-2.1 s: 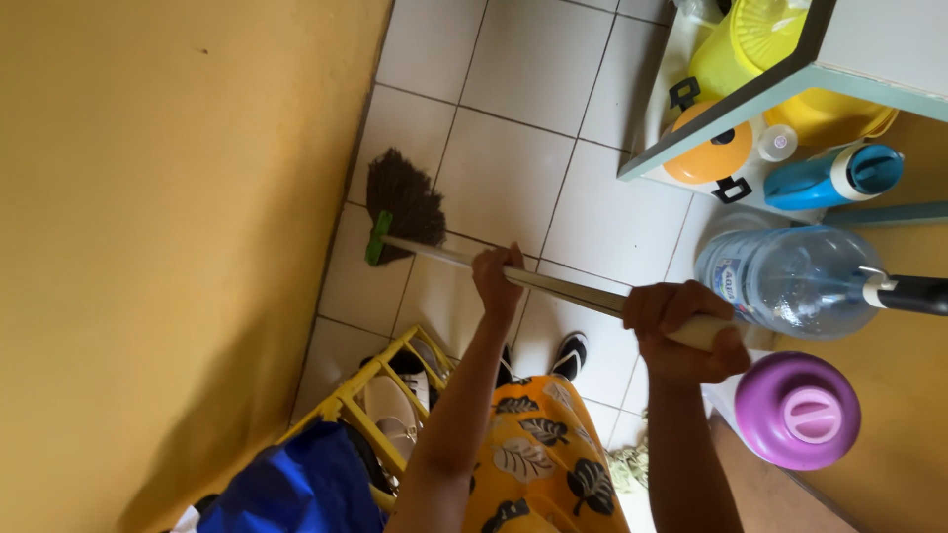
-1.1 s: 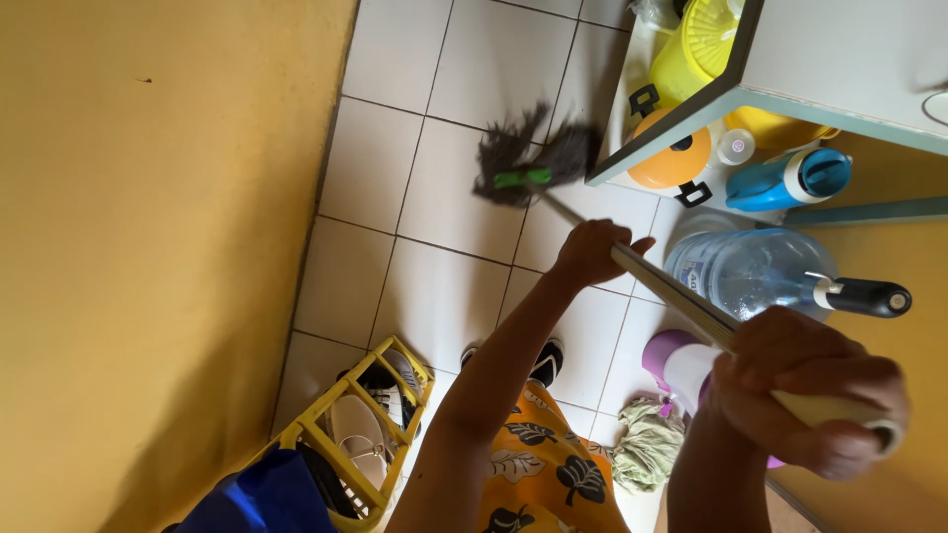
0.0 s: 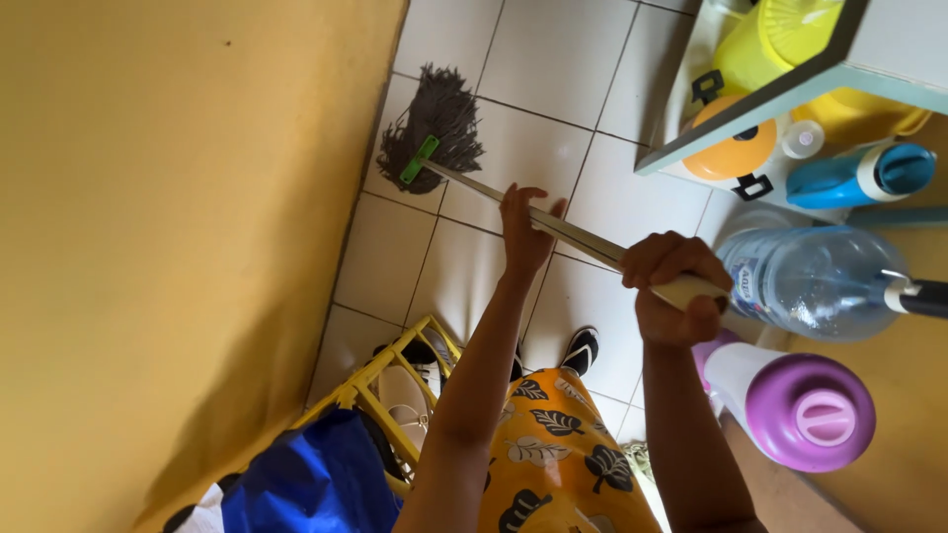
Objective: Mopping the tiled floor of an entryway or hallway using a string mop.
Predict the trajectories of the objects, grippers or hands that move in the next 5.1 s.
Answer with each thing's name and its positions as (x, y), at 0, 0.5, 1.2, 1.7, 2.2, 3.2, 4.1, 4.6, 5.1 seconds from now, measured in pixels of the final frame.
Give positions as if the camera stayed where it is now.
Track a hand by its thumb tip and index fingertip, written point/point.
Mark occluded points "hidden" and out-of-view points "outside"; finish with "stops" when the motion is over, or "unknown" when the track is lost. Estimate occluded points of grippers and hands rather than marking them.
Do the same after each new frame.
grey string mop with long handle: (486, 192) (578, 103) (702, 167) (667, 119) (623, 189) (700, 94) (564, 145) (483, 200) (420, 237)
left hand: (564, 202)/(544, 198) (600, 148)/(590, 127) (735, 221)/(700, 226) (686, 180)/(658, 187) (691, 220)/(660, 240) (687, 157)/(688, 157) (629, 191)/(606, 204) (564, 205)/(546, 230) (517, 205)/(509, 233)
right hand: (707, 306)/(658, 281) (623, 268)/(629, 268) (832, 328)/(807, 310) (695, 282)/(686, 283) (928, 375)/(888, 351) (669, 202)/(676, 214) (655, 269)/(658, 288) (606, 342)/(608, 329) (594, 268)/(579, 279)

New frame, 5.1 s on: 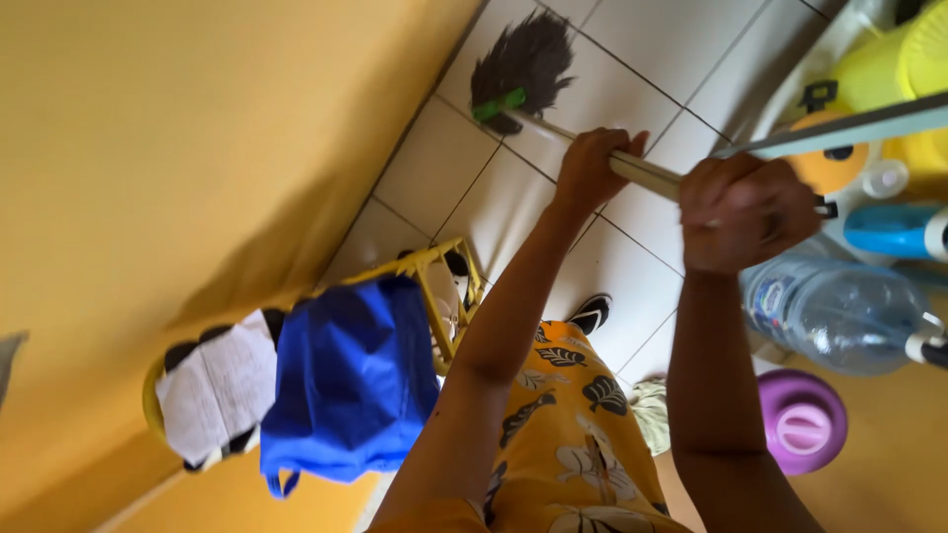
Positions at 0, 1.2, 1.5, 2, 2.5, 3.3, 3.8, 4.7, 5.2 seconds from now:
grey string mop with long handle: (554, 133) (412, 194) (393, 184) (373, 154) (269, 213) (306, 228) (339, 152) (347, 212) (411, 96)
left hand: (642, 137)/(620, 163) (495, 131)/(500, 155) (456, 129)/(470, 148) (451, 74)/(465, 109) (320, 110)/(351, 145) (342, 165)/(367, 178) (392, 75)/(416, 91) (402, 164)/(421, 183) (474, 50)/(488, 80)
right hand: (758, 194)/(728, 204) (568, 29)/(576, 61) (500, 51)/(528, 81) outside (254, 53)/(312, 54) (353, 115)/(384, 122) (348, 27)/(401, 39) (452, 145)/(478, 147) (480, 97)/(510, 81)

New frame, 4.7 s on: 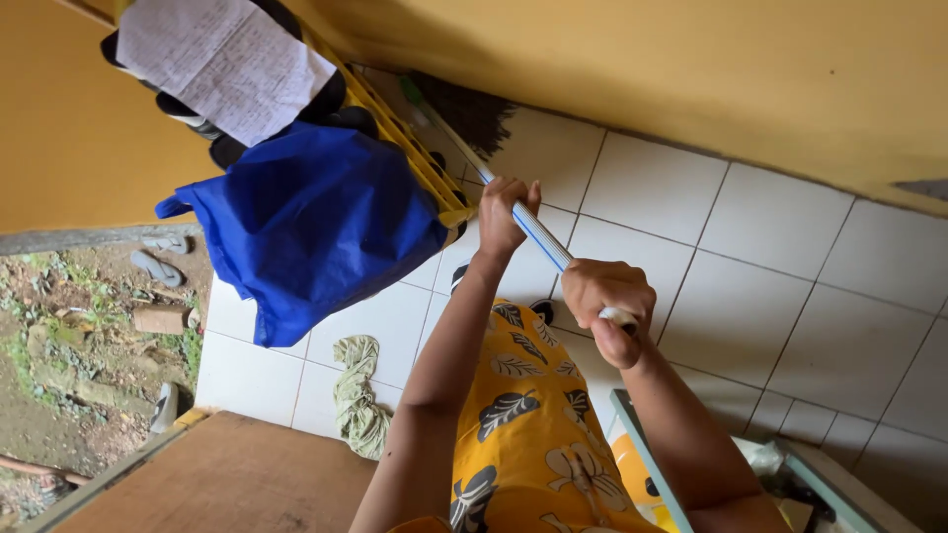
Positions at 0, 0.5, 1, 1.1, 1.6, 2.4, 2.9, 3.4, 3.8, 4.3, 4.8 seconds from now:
grey string mop with long handle: (478, 167) (619, 215) (582, 262) (553, 260) (479, 263) (511, 388) (460, 349) (412, 353) (419, 331) (423, 304) (432, 300)
yellow shoe rack with shoes and blue bag: (304, 130) (304, 130) (304, 130) (304, 130) (304, 130) (304, 130) (304, 130) (316, 135) (330, 122) (326, 117) (358, 93)
left hand: (538, 181)/(525, 204) (670, 229)/(644, 248) (669, 289)/(651, 297) (635, 286)/(618, 296) (554, 254)/(541, 270) (591, 342)/(581, 347) (480, 352)/(477, 348) (430, 354)/(430, 347) (437, 324)/(435, 314) (439, 295)/(438, 277) (452, 289)/(451, 257)
right hand: (596, 320)/(596, 323) (658, 378)/(675, 384) (763, 479)/(730, 444) (724, 484)/(692, 444) (583, 437)/(565, 426) (647, 505)/(637, 505) (502, 360)/(463, 376) (435, 233)/(431, 231) (449, 212)/(449, 203) (477, 192)/(471, 186) (538, 125)/(527, 121)

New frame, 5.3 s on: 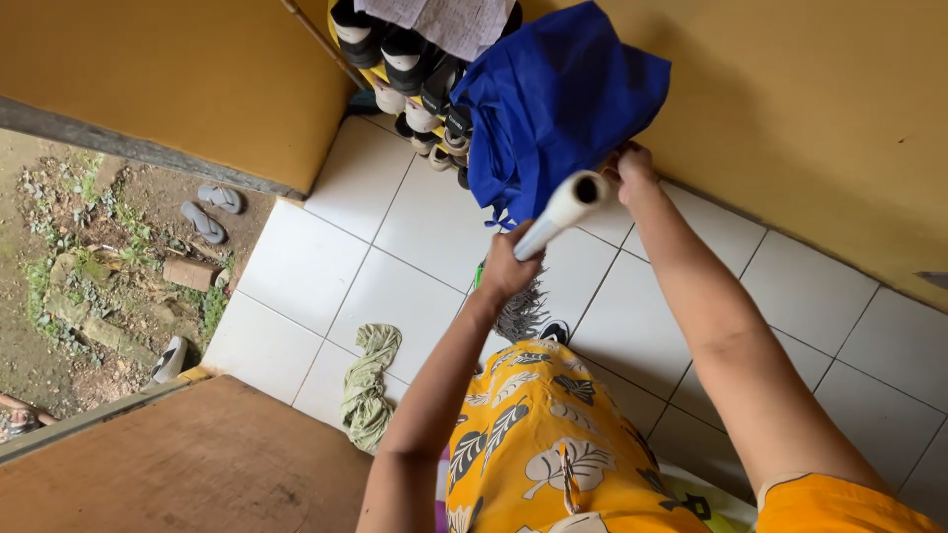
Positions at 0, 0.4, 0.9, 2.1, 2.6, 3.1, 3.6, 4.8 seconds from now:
grey string mop with long handle: (523, 252) (482, 224) (517, 199) (529, 191) (416, 177) (434, 205) (520, 192) (489, 212)
yellow shoe rack with shoes and blue bag: (467, 81) (462, 95) (457, 72) (489, 77) (489, 77) (489, 77) (493, 93) (503, 80)
left hand: (541, 246)/(545, 227) (513, 203)/(522, 194) (544, 200)/(545, 162) (550, 187)/(553, 158) (447, 159)/(455, 151) (456, 195)/(465, 174) (548, 199)/(558, 173) (514, 203)/(502, 220)
right hand: (624, 145)/(612, 141) (619, 155)/(606, 144) (621, 132)/(609, 133) (707, 77)/(738, 48) (466, 104)/(461, 104) (619, 106)/(629, 105) (676, 161)/(652, 168) (671, 135)/(650, 129)

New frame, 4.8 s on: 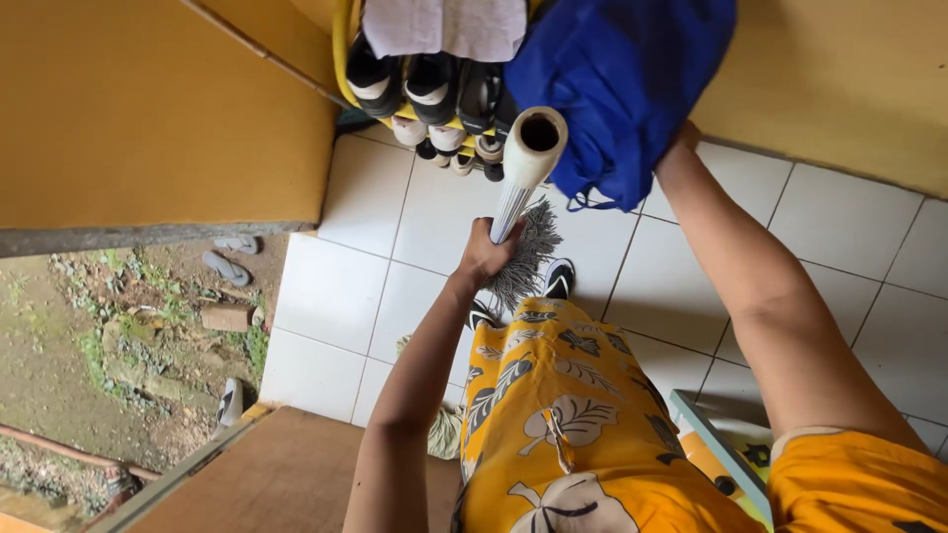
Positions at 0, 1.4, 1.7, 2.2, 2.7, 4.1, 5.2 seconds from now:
grey string mop with long handle: (499, 235) (467, 286) (425, 311) (334, 330) (300, 262) (400, 372) (394, 339)
yellow shoe rack with shoes and blue bag: (486, 89) (497, 131) stops
left hand: (523, 223)/(514, 239) (531, 303)/(514, 308) (500, 315)/(483, 323) (424, 318)/(413, 323) (377, 257)/(368, 268) (483, 313)/(482, 326) (459, 262)/(460, 280)
right hand: (676, 109)/(651, 105) (384, 466)/(408, 464) (364, 513)/(387, 501) (342, 500)/(360, 481) (276, 427)/(287, 428) (453, 443)/(474, 440) (452, 340)/(475, 330)

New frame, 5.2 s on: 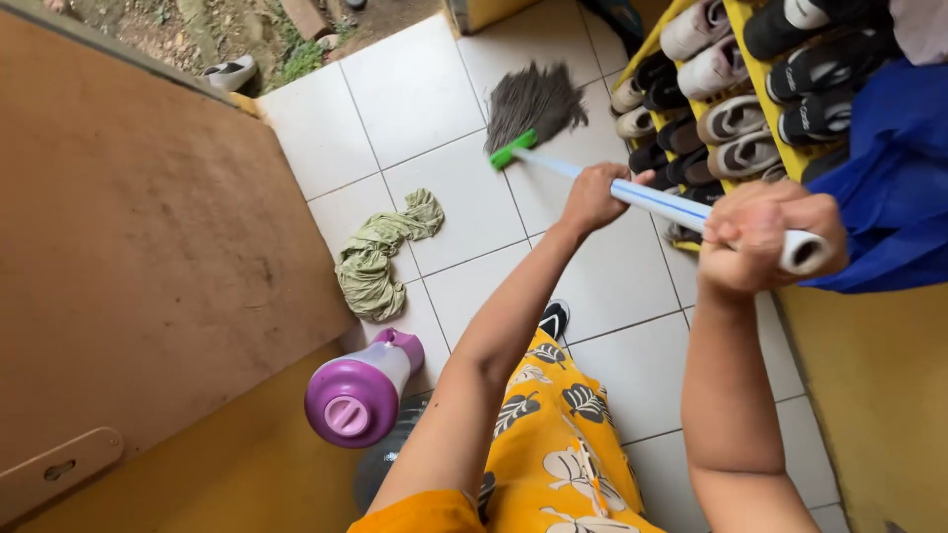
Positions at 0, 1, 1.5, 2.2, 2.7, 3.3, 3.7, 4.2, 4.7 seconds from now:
grey string mop with long handle: (566, 169) (439, 173) (363, 214) (310, 246) (262, 210) (188, 213) (257, 247) (256, 204) (326, 175)
left hand: (649, 182)/(618, 196) (513, 169)/(502, 190) (452, 191)/(446, 212) (394, 212)/(391, 237) (349, 199)/(346, 215) (335, 192)/(334, 219) (365, 221)/(366, 240) (341, 200)/(333, 203) (406, 173)/(401, 179)
right hand: (757, 206)/(755, 224) (542, 224)/(559, 233) (457, 242)/(479, 243) (351, 283)/(371, 290) (291, 298)/(300, 304) (383, 435)/(424, 424) (312, 342)/(335, 348) (279, 298)/(292, 308) (353, 272)/(367, 286)

